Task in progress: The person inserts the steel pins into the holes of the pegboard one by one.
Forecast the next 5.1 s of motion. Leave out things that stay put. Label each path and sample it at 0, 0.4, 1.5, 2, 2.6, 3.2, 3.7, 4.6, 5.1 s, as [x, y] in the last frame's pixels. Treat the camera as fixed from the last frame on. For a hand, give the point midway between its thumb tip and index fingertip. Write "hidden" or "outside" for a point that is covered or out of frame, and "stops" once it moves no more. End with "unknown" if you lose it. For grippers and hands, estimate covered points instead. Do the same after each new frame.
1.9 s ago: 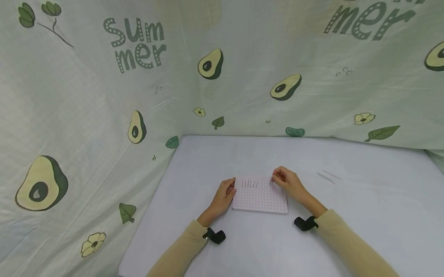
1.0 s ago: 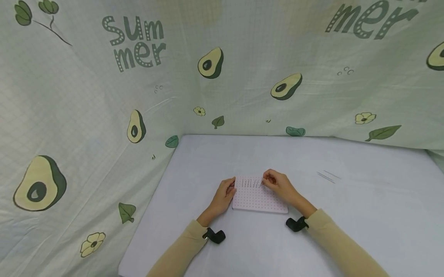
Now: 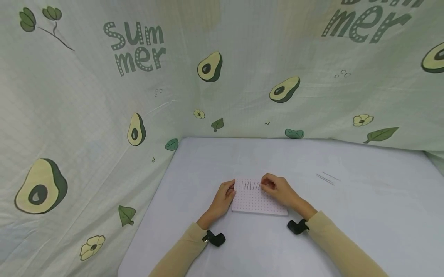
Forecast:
right hand: [264, 187] [271, 184] [308, 177] [322, 177] [327, 179] [328, 180] [329, 182] [331, 184] [332, 181]

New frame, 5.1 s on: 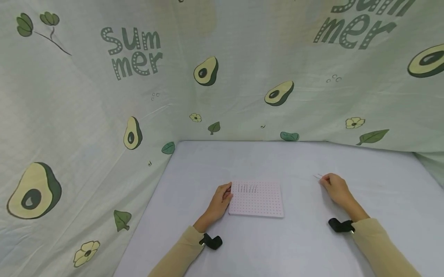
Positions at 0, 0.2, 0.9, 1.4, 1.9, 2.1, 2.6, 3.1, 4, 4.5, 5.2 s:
thin steel pin: [318, 178] [319, 177] [310, 179] [289, 180] [271, 183] [265, 185] [260, 188] stops
right hand: [327, 182] [328, 180] [317, 176] [296, 177] [276, 182] [270, 185] [263, 188] [261, 191] [303, 179] [321, 176] [325, 177]

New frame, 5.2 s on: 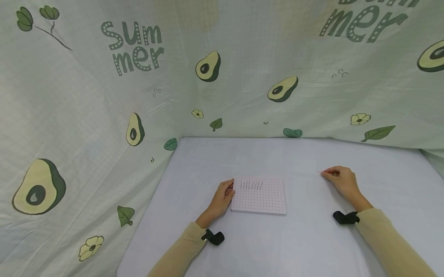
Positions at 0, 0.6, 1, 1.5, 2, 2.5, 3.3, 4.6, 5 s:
thin steel pin: [321, 172] [321, 173] [321, 174] [321, 174] [322, 174] [310, 168] [282, 180] [265, 185] [264, 186]
right hand: [328, 174] [328, 176] [329, 176] [329, 177] [328, 175] [315, 170] [286, 181] [267, 187] [267, 188]

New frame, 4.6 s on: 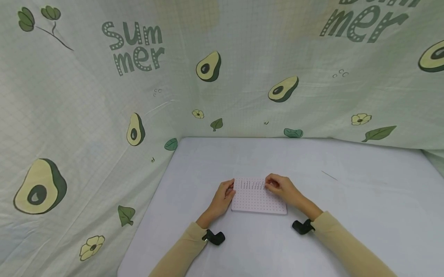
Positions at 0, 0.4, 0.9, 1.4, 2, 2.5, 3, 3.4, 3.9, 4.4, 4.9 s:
right hand: [268, 187] [267, 188] [279, 182] [299, 174] [320, 170] [332, 171] [333, 173] stops

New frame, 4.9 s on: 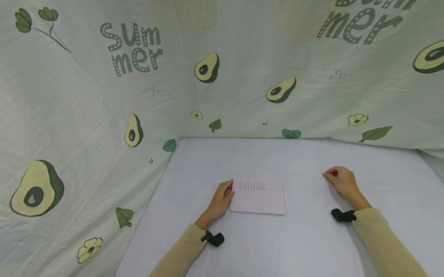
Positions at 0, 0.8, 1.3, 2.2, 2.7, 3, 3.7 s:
thin steel pin: [323, 173] [323, 173] [322, 170] [301, 178] [284, 180] [275, 182] [267, 185]
right hand: [330, 176] [331, 176] [328, 174] [305, 176] [288, 180] [280, 182] [272, 185]

